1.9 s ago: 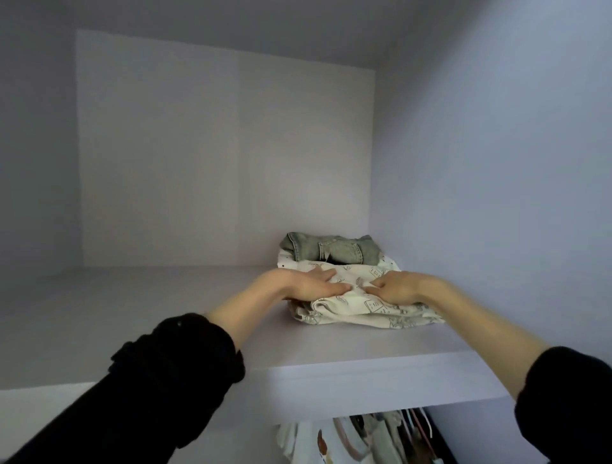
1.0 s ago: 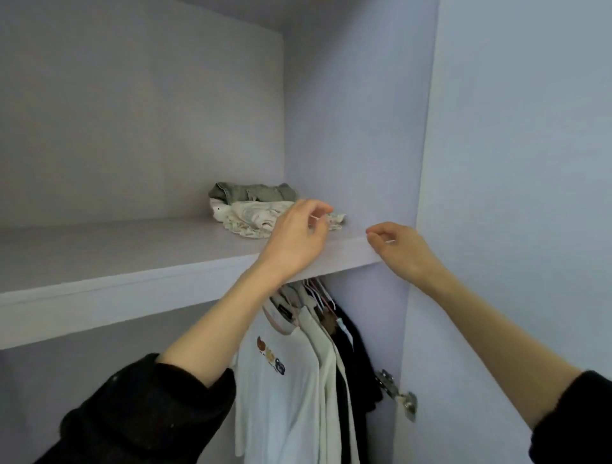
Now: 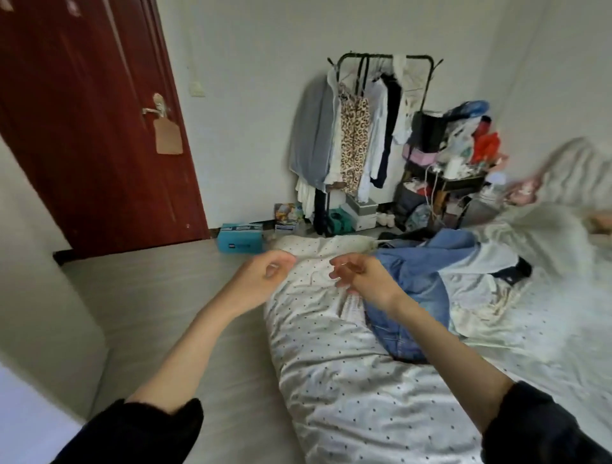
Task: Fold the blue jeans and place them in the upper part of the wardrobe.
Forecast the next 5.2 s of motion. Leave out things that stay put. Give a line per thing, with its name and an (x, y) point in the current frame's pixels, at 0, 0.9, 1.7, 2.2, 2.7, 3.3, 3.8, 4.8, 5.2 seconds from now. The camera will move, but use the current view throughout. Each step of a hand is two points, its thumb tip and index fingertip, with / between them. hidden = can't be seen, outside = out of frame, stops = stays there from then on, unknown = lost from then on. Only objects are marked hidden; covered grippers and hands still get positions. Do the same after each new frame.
blue jeans: (421, 282) (413, 267) (451, 281) (449, 289) (471, 290) (594, 416) outside outside outside
left hand: (291, 265)/(302, 260) (383, 264)/(379, 254) (451, 278)/(460, 280) (433, 316)/(424, 313) (516, 351)/(512, 348) outside outside outside outside
right hand: (340, 269)/(332, 269) (426, 285)/(425, 285) (471, 324)/(469, 326) (492, 340)/(491, 342) (483, 354)/(492, 369) outside outside outside outside

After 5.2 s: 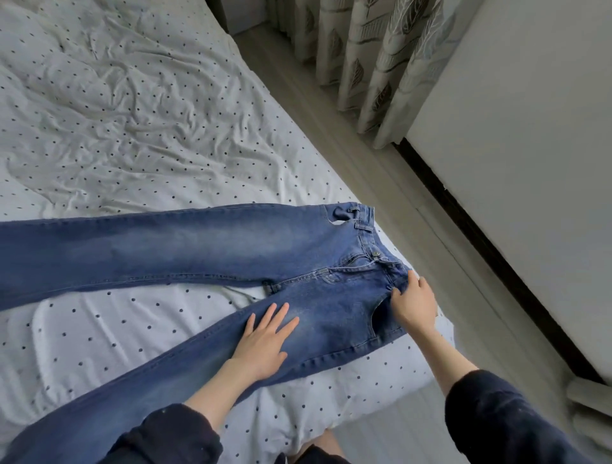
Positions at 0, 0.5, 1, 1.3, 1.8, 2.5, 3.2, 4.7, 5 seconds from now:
blue jeans: (196, 263) (159, 262) (167, 389) (115, 424) (99, 411) (116, 255) (109, 262) (164, 367) (153, 307)
left hand: (283, 347)/(295, 311) (162, 418)/(166, 374) (26, 445)/(37, 428) outside outside outside outside (165, 421)/(162, 420) (108, 329)/(120, 319)
right hand: (398, 288)/(409, 274) (263, 337)/(279, 316) (58, 420)/(67, 395) (25, 441)/(40, 432) outside (5, 311)/(1, 279) outside (352, 365)/(342, 364) (337, 286)/(338, 295)

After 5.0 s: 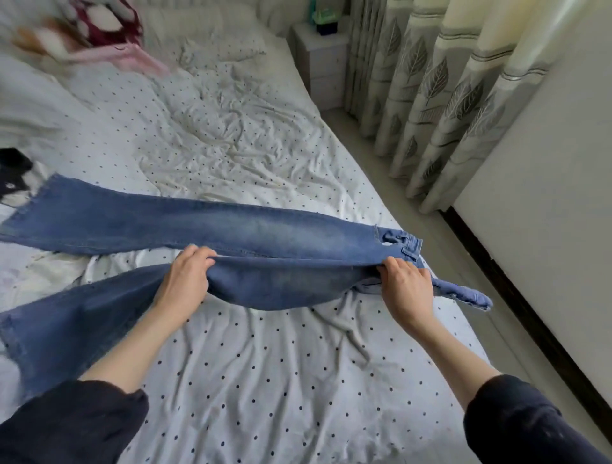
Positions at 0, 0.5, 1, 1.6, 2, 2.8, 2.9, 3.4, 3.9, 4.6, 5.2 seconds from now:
blue jeans: (229, 263) (258, 237) (257, 234) (262, 233) (221, 223) (191, 222) (193, 224) (190, 224) (189, 222) (212, 217) (237, 225)
left hand: (205, 256)/(212, 255) (240, 195)/(244, 198) (231, 207)/(232, 201) (155, 324)/(145, 292) (26, 241)/(44, 235) (76, 176)/(77, 155) (66, 192)/(60, 170) (50, 227)/(31, 220) (45, 219)/(28, 216) (152, 212)/(159, 198) (123, 220)/(127, 222)
right hand: (388, 275)/(387, 281) (372, 223)/(371, 229) (341, 222)/(348, 215) (213, 264)/(196, 241) (154, 241)/(148, 236) (94, 232)/(117, 227) (101, 252)/(122, 234) (116, 257)/(120, 246) (90, 252)/(100, 259) (184, 204)/(192, 199) (151, 228)/(167, 233)

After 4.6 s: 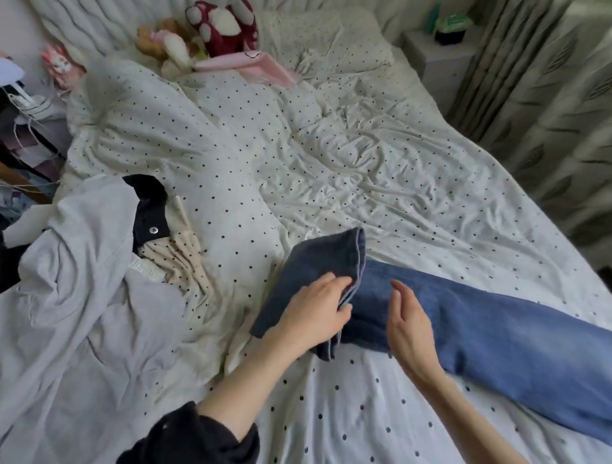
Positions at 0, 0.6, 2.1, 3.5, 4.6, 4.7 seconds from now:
blue jeans: (459, 330) (455, 325) (586, 380) (497, 341) (518, 362) (529, 363)
left hand: (350, 299)/(349, 274) (285, 291)/(287, 292) (460, 320)/(426, 290) (464, 297)/(428, 273) (477, 342)/(471, 335) (485, 343)/(475, 332)
right hand: (393, 292)/(390, 277) (331, 313)/(331, 308) (479, 368)/(468, 324) (490, 350)/(465, 323) (577, 362)/(561, 365) (589, 362)/(580, 364)

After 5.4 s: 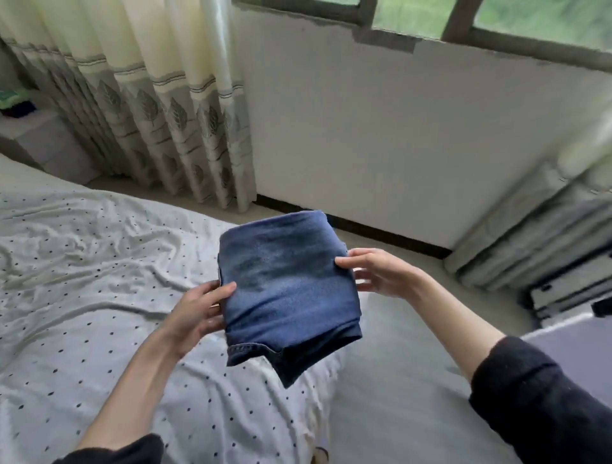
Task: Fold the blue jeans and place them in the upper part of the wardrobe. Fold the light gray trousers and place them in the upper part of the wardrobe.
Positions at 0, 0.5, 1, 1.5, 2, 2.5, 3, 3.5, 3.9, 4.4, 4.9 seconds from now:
blue jeans: (289, 290) outside hidden hidden hidden hidden hidden hidden hidden hidden hidden
left hand: (237, 286)/(242, 284) outside unknown
right hand: (332, 263)/(339, 264) outside unknown

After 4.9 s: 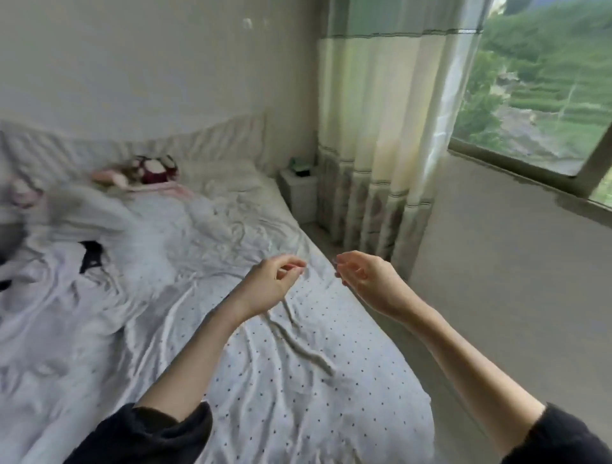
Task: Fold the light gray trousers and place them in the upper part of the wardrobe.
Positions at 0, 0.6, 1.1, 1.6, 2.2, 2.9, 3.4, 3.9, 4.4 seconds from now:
light gray trousers: (53, 306) (53, 306) (16, 340) outside (24, 343) (25, 341) (109, 316) (229, 325) (263, 319)
left hand: (300, 266)/(309, 264) (45, 317)/(58, 315) outside (11, 304)/(8, 301) outside (42, 437)/(39, 390) (182, 348)/(191, 327) (337, 323)/(339, 311) (356, 318)/(353, 308)
right hand: (338, 265)/(331, 261) (88, 293)/(88, 292) (56, 331)/(56, 335) (37, 353)/(50, 351) (30, 446)/(59, 416) (95, 378)/(95, 374) (236, 301)/(221, 284) (352, 274)/(346, 274) (367, 280)/(365, 280)

